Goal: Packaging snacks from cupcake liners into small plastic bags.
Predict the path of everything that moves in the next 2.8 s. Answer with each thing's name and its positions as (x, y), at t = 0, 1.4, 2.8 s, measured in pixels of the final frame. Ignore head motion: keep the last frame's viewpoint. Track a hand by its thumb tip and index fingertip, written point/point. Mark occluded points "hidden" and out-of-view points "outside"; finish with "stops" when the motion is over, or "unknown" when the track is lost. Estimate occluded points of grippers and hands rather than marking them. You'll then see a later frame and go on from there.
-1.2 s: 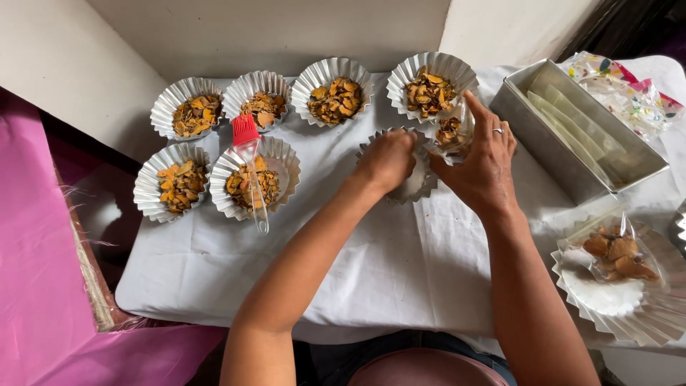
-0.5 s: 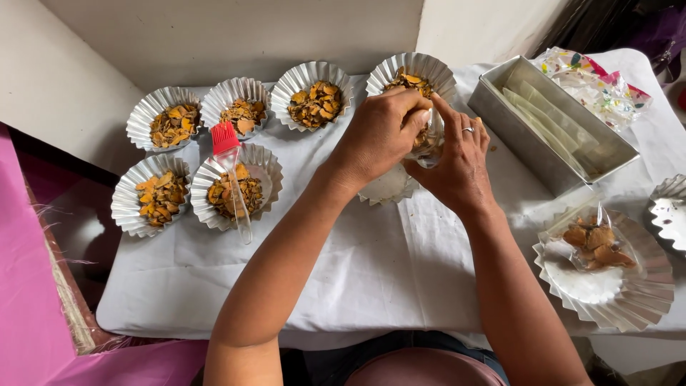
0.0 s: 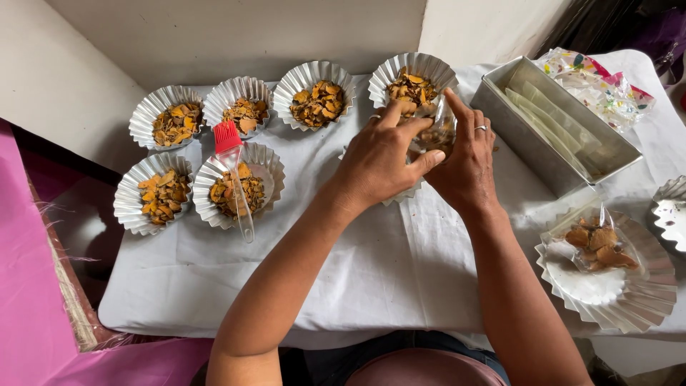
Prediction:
small clear plastic bag of snacks: (436, 132) (446, 143) (554, 175)
left hand: (441, 151)/(430, 128) (431, 154)/(439, 148) (366, 136)/(358, 104)
right hand: (416, 153)/(449, 93) (463, 120)/(457, 115) (642, 169)/(642, 177)

